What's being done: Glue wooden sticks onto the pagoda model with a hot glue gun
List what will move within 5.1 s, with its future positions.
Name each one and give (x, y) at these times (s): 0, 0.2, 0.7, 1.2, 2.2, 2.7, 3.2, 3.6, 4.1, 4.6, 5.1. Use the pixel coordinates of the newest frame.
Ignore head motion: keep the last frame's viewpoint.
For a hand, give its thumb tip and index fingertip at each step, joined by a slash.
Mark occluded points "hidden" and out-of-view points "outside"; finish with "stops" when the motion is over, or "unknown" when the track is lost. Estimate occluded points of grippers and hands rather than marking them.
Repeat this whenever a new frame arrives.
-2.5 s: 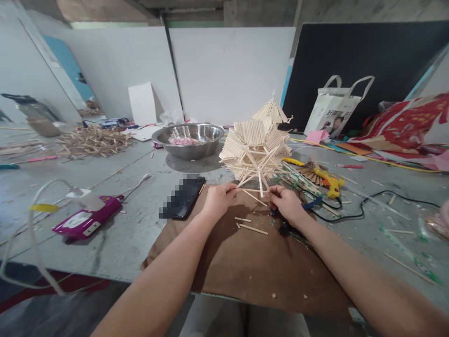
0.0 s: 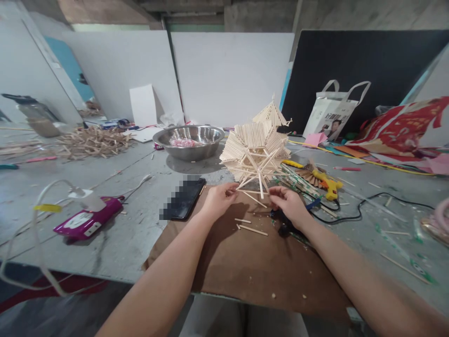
large wooden stick pagoda model: (255, 156) (254, 155) (254, 156) (244, 153) (252, 152) (265, 157) (263, 158) (262, 158) (262, 154) (261, 154) (258, 156)
left hand: (237, 194)/(239, 186) (234, 193)/(237, 187) (230, 183)/(233, 185) (199, 173)/(223, 175) (206, 172)/(225, 176) (223, 176)/(231, 181) (226, 178)/(231, 181) (226, 178)/(231, 180) (236, 183)/(233, 179) (232, 163)/(230, 163) (228, 149)/(227, 147)
right hand: (269, 197)/(269, 193) (276, 190)/(276, 188) (278, 166)/(280, 165) (266, 161)/(267, 161) (264, 162)/(264, 164) (264, 169)/(265, 176) (261, 172)/(261, 178) (258, 171)/(259, 176) (256, 171)/(255, 176) (261, 188)/(260, 192) (293, 141)/(293, 144)

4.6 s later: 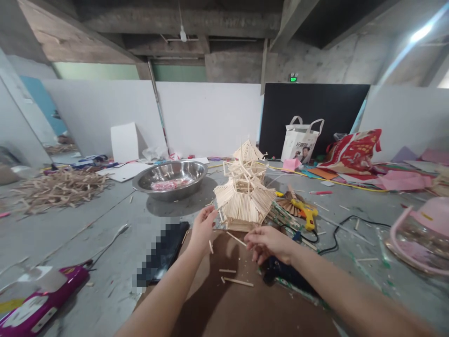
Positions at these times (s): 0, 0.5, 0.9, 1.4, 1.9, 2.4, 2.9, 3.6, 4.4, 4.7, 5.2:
left hand: (218, 211)/(216, 208) (213, 193)/(213, 191) (217, 196)/(213, 193) (220, 195)/(218, 196) (221, 195)/(221, 196) (221, 195)/(222, 196) (221, 195)/(222, 196) (221, 196)/(221, 198) (218, 196)/(219, 199) (217, 197)/(218, 200) (211, 195)/(221, 198)
right hand: (247, 237)/(247, 240) (272, 182)/(272, 183) (262, 172)/(262, 172) unknown

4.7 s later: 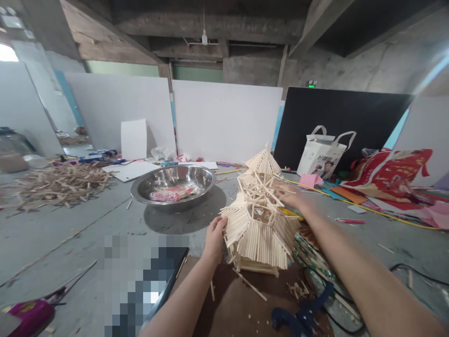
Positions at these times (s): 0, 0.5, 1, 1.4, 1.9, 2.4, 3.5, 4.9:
large wooden stick pagoda model: (260, 228) (259, 229) (256, 230) (247, 233) (247, 241) (252, 252) stops
left hand: (227, 218)/(228, 221) (220, 215)/(231, 218) (227, 215)/(233, 217) (215, 219)/(220, 220) (215, 231)/(218, 231) (200, 244)/(201, 238) (212, 258)/(212, 261) (213, 257)/(212, 260)
right hand: (276, 192)/(272, 187) (302, 225)/(303, 216) (285, 241)/(287, 224) (274, 242)/(277, 224) (279, 254)/(279, 233) (293, 277)/(287, 268) (283, 303)/(275, 301) (278, 307)/(273, 290)

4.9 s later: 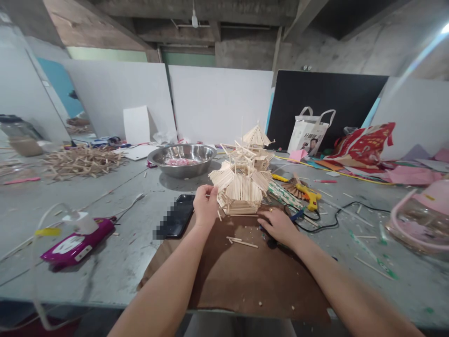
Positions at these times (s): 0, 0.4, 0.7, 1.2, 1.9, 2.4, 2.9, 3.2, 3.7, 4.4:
thin wooden stick: (244, 243) (244, 243) (244, 243) (244, 243) (240, 240) (254, 214) (234, 167) (237, 161) stops
left hand: (215, 188)/(214, 192) (215, 188)/(214, 191) (215, 189)/(214, 191) (218, 189)/(217, 193) (250, 210)/(250, 212) (257, 216)/(259, 218) (242, 166)/(238, 170) (244, 158)/(239, 164) (243, 154)/(238, 160) (244, 155)/(238, 159)
right hand: (260, 219)/(257, 214) (260, 219)/(257, 214) (260, 219)/(257, 214) (260, 220)/(257, 216) (248, 239)/(250, 239) (261, 214)/(260, 216) (259, 216)/(258, 219) (258, 220)/(255, 223) stops

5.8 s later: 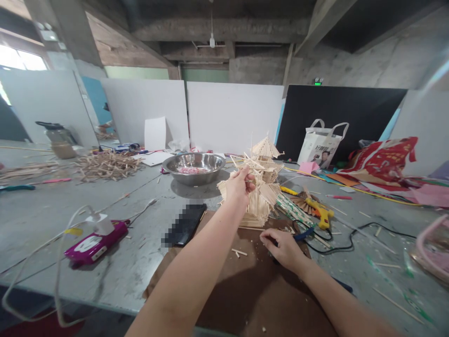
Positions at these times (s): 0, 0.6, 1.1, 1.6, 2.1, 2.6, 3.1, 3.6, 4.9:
thin wooden stick: (249, 168) (249, 170) (250, 170) (251, 170) (251, 197) (258, 227) (257, 228) (257, 223) (250, 217)
dark blue cutting pliers: (295, 240) (295, 240) (295, 240) (295, 240) (295, 240) (295, 240) (295, 240) (290, 249) (271, 229)
left hand: (251, 165)/(249, 171) (251, 166)/(249, 171) (250, 167)/(250, 170) (248, 168)/(250, 170) (253, 196)/(250, 196) (256, 225)/(255, 226) (255, 227)/(254, 226) (252, 223)/(254, 233) (247, 224)/(248, 238)
right hand: (263, 239)/(260, 242) (263, 239)/(259, 242) (263, 239)/(259, 242) (273, 222)/(269, 221) (296, 237)/(294, 225) (320, 215)/(320, 214) unknown

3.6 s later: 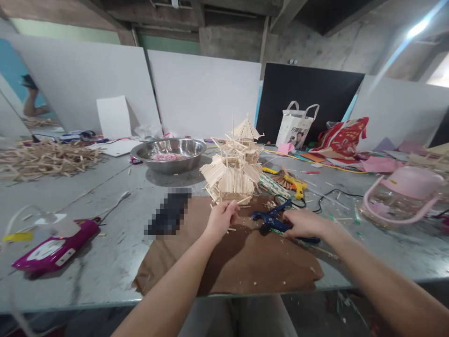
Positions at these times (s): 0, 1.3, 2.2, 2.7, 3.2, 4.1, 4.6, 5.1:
thin wooden stick: (241, 202) (235, 197) (243, 199) (250, 204) stops
dark blue cutting pliers: (272, 220) (255, 203) (280, 205) (266, 207) stops
left hand: (237, 202)/(239, 212) (233, 203)/(234, 216) (239, 205)/(240, 216) (242, 209)/(247, 212) (244, 211)/(247, 219) (244, 211)/(247, 217) (244, 211)/(241, 224) (245, 210)/(241, 224)
right hand: (288, 234)/(286, 226) (251, 226)/(247, 224) (265, 218)/(261, 206) (266, 218)/(262, 203) (265, 221)/(262, 205) (265, 220)/(263, 208) (267, 221)/(263, 207) (266, 220)/(264, 204)

